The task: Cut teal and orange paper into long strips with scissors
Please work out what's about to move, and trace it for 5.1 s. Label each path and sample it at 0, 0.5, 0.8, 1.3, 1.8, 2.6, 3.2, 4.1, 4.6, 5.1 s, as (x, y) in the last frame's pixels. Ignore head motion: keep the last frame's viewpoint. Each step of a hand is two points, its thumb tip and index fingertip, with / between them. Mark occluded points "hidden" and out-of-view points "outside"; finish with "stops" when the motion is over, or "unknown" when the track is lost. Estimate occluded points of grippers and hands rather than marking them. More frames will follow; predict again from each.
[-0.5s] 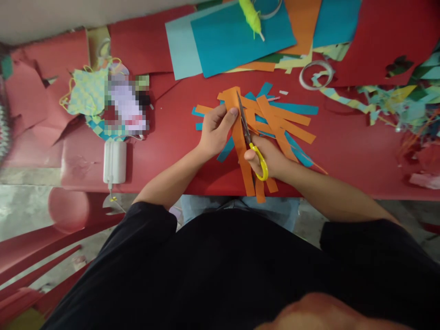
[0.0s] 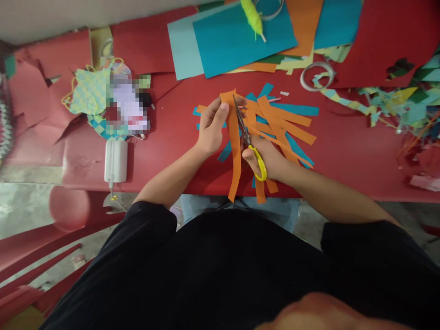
yellow-handled scissors: (249, 144) (252, 144) (251, 142) (291, 103) (314, 83) (277, 94) (374, 47) (265, 105) (279, 94) (293, 81)
long orange paper strip: (235, 145) (244, 147) (243, 146) (247, 122) (233, 125) (243, 127) (246, 132) hidden hidden hidden
pile of orange and teal paper strips: (269, 126) (269, 126) (269, 126) (269, 126) (269, 126) (269, 126) (265, 131) (258, 143) (254, 141) (254, 141)
left hand: (227, 104)/(242, 105) (235, 106)/(246, 114) (234, 106)/(238, 120) (211, 89)/(211, 108) (203, 97)/(196, 89) (208, 108)/(212, 102) (236, 138)/(238, 106) (263, 128)/(248, 99) (157, 144)/(141, 134) (161, 143)/(144, 127)
right hand: (241, 156)/(243, 154) (246, 158)/(233, 150) (234, 149)/(237, 150) (269, 107)/(275, 114) (296, 91)/(314, 93) (277, 102)/(276, 90) (353, 61)/(371, 41) (255, 118)/(263, 103) unknown

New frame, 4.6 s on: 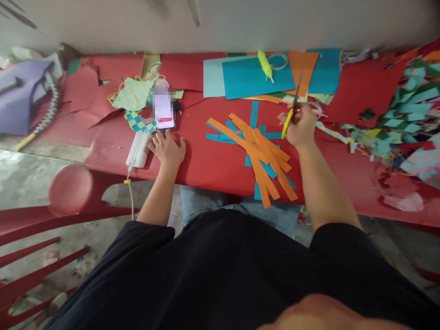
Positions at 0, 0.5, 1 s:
yellow-handled scissors: (282, 117) (293, 110) (282, 113)
left hand: (181, 139)/(169, 129) (184, 139)/(173, 125) (176, 122)/(158, 110)

